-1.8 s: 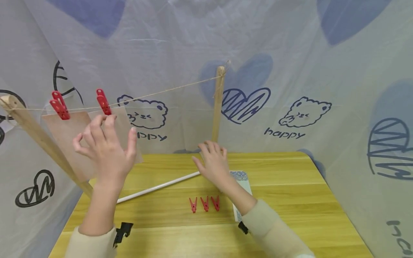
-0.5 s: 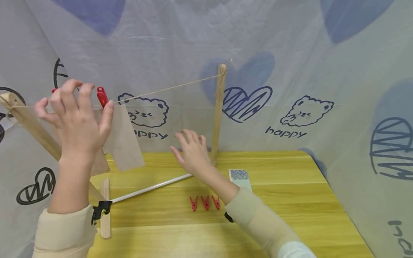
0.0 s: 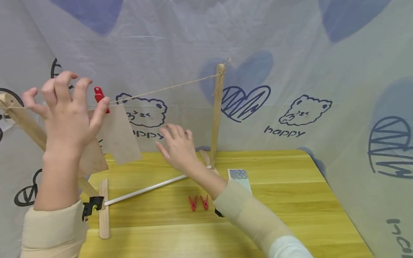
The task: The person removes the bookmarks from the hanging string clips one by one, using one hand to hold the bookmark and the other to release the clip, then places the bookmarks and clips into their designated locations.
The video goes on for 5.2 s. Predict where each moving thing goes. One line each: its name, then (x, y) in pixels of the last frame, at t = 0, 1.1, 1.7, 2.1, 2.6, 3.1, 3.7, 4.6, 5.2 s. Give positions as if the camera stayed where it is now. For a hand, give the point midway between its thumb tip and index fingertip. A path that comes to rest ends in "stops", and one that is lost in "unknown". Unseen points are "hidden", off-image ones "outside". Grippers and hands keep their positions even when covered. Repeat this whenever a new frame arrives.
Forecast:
white paper bookmark: (117, 134) (117, 134) (117, 134) (117, 134) (118, 138) (120, 137) (122, 136) (126, 134) (136, 134)
right hand: (159, 136) (136, 135) (132, 137) (133, 137) (137, 140) (140, 138) (141, 137) (146, 135) (155, 135)

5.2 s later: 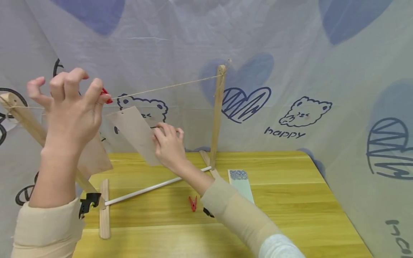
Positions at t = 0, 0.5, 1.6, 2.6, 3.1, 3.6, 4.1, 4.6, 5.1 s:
white paper bookmark: (137, 135) (151, 135) (175, 137) (192, 142) (199, 144) (207, 146) (216, 149) (223, 154) (232, 160)
red plastic clip: (106, 96) (111, 100) (130, 118) (147, 136) (152, 143) (156, 148) (160, 154) (164, 161) (167, 171)
left hand: (106, 92) (113, 97) (135, 115) (151, 133) (156, 139) (160, 145) (165, 151) (170, 156) (172, 165)
right hand: (155, 135) (165, 137) (186, 140) (202, 144) (209, 146) (216, 149) (224, 152) (231, 156) (239, 161)

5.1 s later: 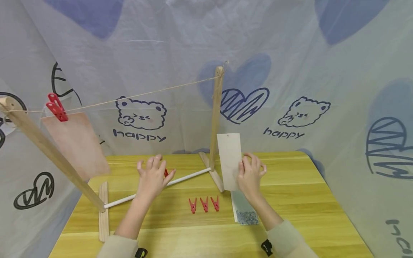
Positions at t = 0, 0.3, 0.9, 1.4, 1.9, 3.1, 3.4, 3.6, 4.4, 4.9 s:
white paper bookmark: (231, 161) (237, 166) (247, 173) (252, 183) (252, 192) (250, 200) stops
red plastic clip: (166, 173) (169, 178) (173, 189) (176, 197) hidden hidden hidden hidden hidden hidden
left hand: (171, 167) (173, 170) (177, 180) (180, 188) (181, 191) (182, 194) stops
right hand: (238, 162) (242, 165) (251, 171) (256, 178) (256, 185) (253, 189) (252, 189) stops

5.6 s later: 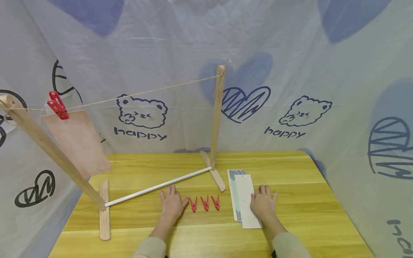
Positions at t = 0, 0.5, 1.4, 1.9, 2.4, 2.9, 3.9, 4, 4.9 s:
left hand: (183, 195) (183, 194) (183, 195) (182, 192) (178, 185) (172, 178) (156, 168) (153, 167) (127, 153)
right hand: (250, 190) (250, 189) (251, 189) (251, 186) (248, 181) (245, 177) (236, 170) (234, 170) (215, 163)

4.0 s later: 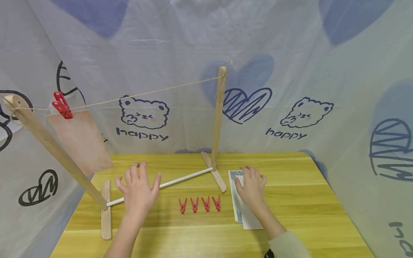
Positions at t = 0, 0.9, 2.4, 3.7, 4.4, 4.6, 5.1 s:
left hand: (155, 167) (129, 153) (63, 119) (55, 100) (59, 97) (61, 98) (66, 101)
right hand: (235, 171) (216, 164) (187, 154) (159, 147) unknown

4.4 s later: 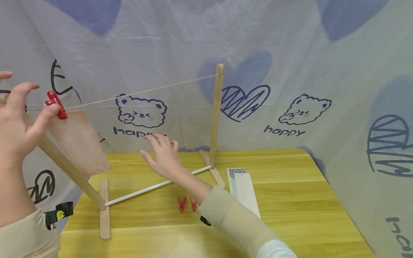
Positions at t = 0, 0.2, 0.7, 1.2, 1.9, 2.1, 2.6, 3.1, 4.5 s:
pinkish-beige paper bookmark: (77, 142) (77, 142) (77, 142) (77, 142) (77, 142) (77, 146) (81, 148) (83, 148) (97, 147)
left hand: (52, 97) (54, 98) (60, 101) (61, 100) (59, 101) (56, 101) (56, 102) (59, 104) (61, 101)

